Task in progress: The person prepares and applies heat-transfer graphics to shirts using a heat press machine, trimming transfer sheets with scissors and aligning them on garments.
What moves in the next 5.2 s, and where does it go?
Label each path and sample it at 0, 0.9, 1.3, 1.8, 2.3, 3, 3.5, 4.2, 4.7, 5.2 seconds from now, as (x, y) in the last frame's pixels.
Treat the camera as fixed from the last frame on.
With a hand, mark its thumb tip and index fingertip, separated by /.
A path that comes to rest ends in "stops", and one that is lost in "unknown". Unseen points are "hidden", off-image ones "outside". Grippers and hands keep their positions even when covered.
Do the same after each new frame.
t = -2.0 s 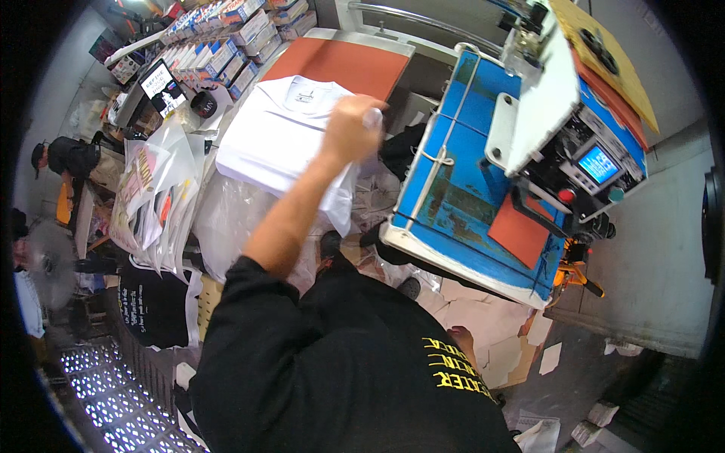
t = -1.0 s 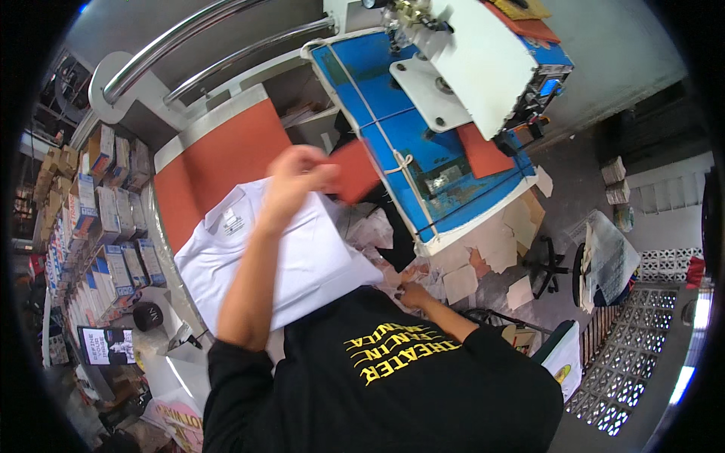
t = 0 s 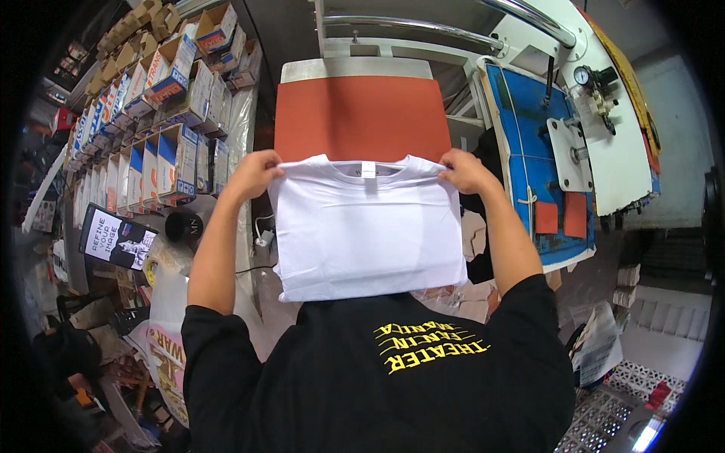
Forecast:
white T-shirt: (369, 229) (379, 256) (378, 254) (373, 262) (367, 170) (365, 151) (365, 160) (365, 177) (368, 192) (368, 178)
left hand: (283, 173)/(277, 165) (249, 247)/(242, 252) (262, 256)/(259, 256) (221, 265)/(216, 269) (247, 118)/(244, 119) (327, 84)/(326, 72) (350, 275)/(357, 244) (259, 265)/(263, 266) (253, 269)/(260, 265) (284, 270)/(291, 267)
right hand: (436, 166)/(445, 164) (501, 238)/(506, 233) (501, 238)/(498, 230) (535, 247)/(537, 243) (482, 103)/(483, 105) (391, 86)/(395, 73) (407, 255)/(411, 223) (475, 243)/(468, 241) (479, 245)/(474, 244) (458, 246)/(449, 247)

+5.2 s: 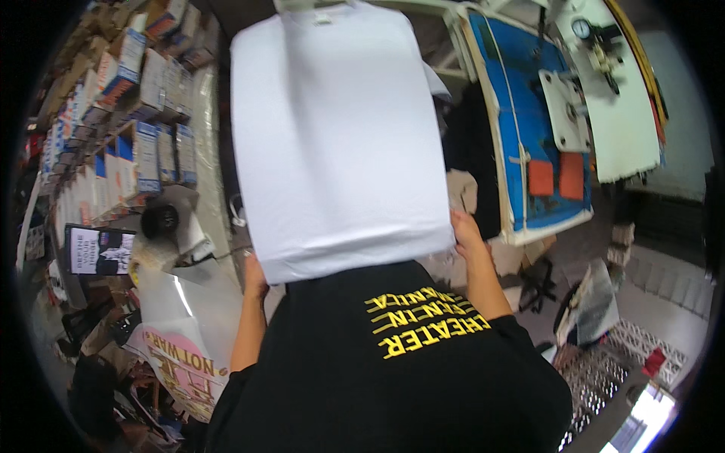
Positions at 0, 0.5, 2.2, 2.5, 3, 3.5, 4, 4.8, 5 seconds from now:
white T-shirt: (342, 142) (338, 126) (338, 165) stops
"Make Coffee Not War" transfer sheet: (187, 340) (187, 340) (183, 350) (189, 357) (153, 363) (175, 292) (282, 58) (318, 111) (324, 120)
black-handled scissors: hidden hidden hidden hidden hidden (636, 63) (650, 85) (410, 259) (412, 251)
left hand: (264, 246)/(272, 243) (215, 89)/(234, 87) (204, 334)/(185, 331) (222, 367)/(206, 358) (163, 441)/(153, 434) (153, 427)/(136, 406) (166, 143)/(174, 132) (313, 149)/(305, 122) (318, 162)/(309, 136)
right hand: (446, 208)/(437, 209) (440, 59)/(431, 60) unknown

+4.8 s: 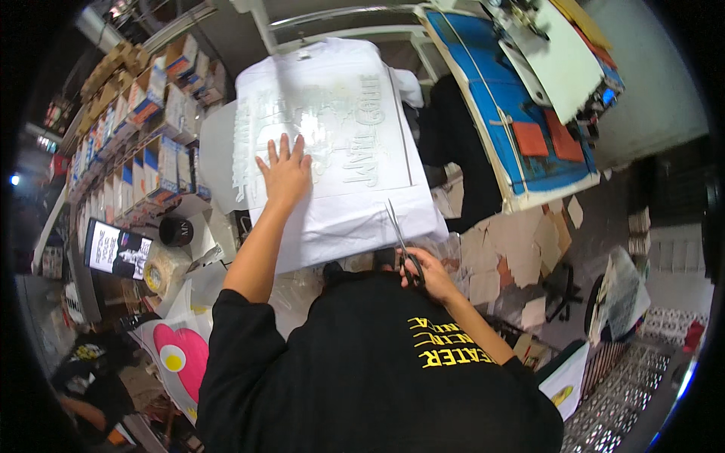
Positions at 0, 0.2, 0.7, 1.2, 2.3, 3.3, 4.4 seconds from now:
"Make Coffee Not War" transfer sheet: (312, 134) (318, 140) (315, 144) (322, 152) (318, 168) (321, 139) (321, 162)
black-handled scissors: (403, 247) (404, 239) (402, 234) (404, 209) (407, 159) (422, 241) (399, 242)
left hand: (307, 158)/(298, 137) (310, 166)/(301, 145) (385, 201)/(390, 188) (390, 211)/(396, 205) (385, 236)/(394, 229) (310, 170)/(307, 151) (371, 215)/(377, 209)
right hand: (404, 263)/(399, 253) (401, 251)/(398, 242) (396, 241)/(396, 235) (398, 212)/(396, 217) (399, 155)/(398, 164) (422, 255)/(420, 243) (394, 250)/(395, 243)

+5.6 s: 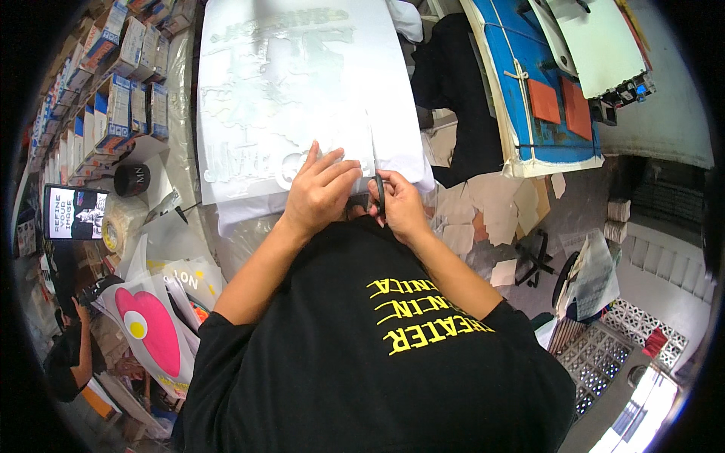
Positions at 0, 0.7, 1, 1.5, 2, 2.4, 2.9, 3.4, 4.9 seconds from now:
"Make Coffee Not War" transfer sheet: (289, 100) (285, 103) (285, 112) (285, 127) (286, 130) (296, 78) (282, 80) (279, 83) (286, 94)
black-handled scissors: (376, 172) (376, 155) (377, 131) (379, 102) (383, 100) (406, 174) (367, 175) (365, 171) (418, 84)
left hand: (348, 179)/(355, 172) (347, 186)/(355, 180) (347, 197)/(358, 194) (354, 216)/(361, 210) (346, 217)/(339, 188) (245, 125)/(233, 99) (330, 143)/(324, 108) (342, 138)/(347, 128) (290, 147)/(268, 128)
right hand: (369, 183)/(369, 175) (372, 166)/(368, 161) (373, 140)/(368, 136) (372, 103)/(368, 110) (375, 105)/(375, 110) (401, 184)/(400, 174) (359, 184)/(358, 175) (356, 178)/(358, 174) (408, 93)/(419, 86)

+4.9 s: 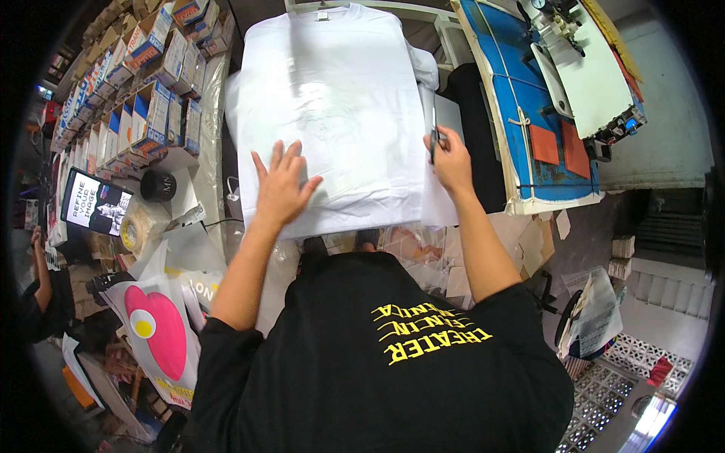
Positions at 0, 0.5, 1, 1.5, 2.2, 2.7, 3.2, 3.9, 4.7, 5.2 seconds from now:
"Make Coffee Not War" transfer sheet: (317, 130) (330, 120) (332, 126) (334, 133) (328, 160) (326, 157) (317, 116) (335, 116) (326, 110) (326, 111)
black-handled scissors: (434, 130) (403, 240) (394, 231) (398, 204) (405, 150) (412, 128) (469, 181) (640, 59) hidden hidden
left hand: (317, 179)/(298, 160) (358, 201)/(367, 192) (367, 200)/(374, 189) (376, 213)/(386, 205) (373, 239)/(386, 232) (361, 243)/(370, 239) (238, 185)/(239, 179) (293, 180)/(290, 151) (270, 192)/(265, 179) (268, 197)/(266, 180)
right hand: (424, 138)/(434, 132) (397, 251)/(395, 239) (386, 244)/(386, 236) (391, 212)/(388, 208) (403, 155)/(396, 159) (405, 130)/(404, 129) (461, 202)/(474, 181) (643, 56)/(644, 48) (390, 181)/(398, 152) (404, 177)/(412, 157)

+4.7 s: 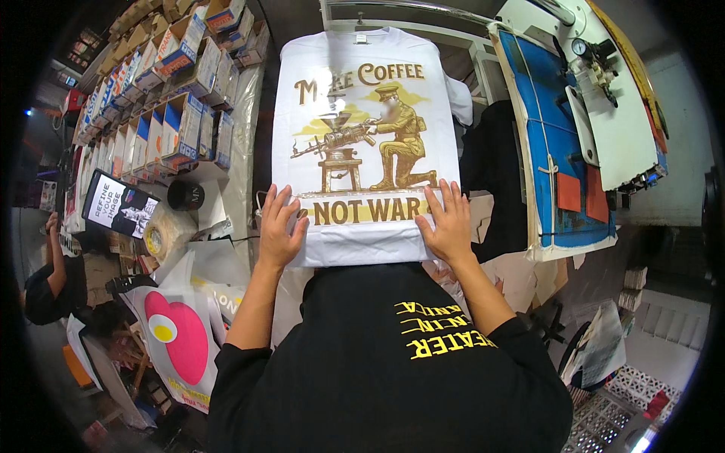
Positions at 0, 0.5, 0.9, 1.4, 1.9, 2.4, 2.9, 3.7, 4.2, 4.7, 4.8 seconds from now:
white T-shirt: (365, 147) (365, 147) (365, 147) (365, 155) (361, 149) (361, 149) (361, 149) (359, 108) (356, 92) (354, 128) (352, 132)
left hand: (302, 219)/(298, 206) (300, 224)/(298, 208) (301, 223)/(299, 208) (280, 226)/(275, 210) (251, 242)/(247, 234) (296, 214)/(292, 196) (296, 213)/(293, 197) (279, 59)/(277, 63) (277, 94)/(273, 90) (282, 217)/(274, 209) (279, 220)/(274, 216)
right hand: (419, 218)/(429, 191) (433, 215)/(442, 196) (427, 218)/(437, 196) (455, 214)/(459, 204) (475, 233)/(478, 228) (431, 217)/(440, 201) (432, 219)/(440, 203) (440, 55)/(444, 59) (449, 95)/(453, 90) (444, 220)/(454, 203) (454, 216)/(465, 205)

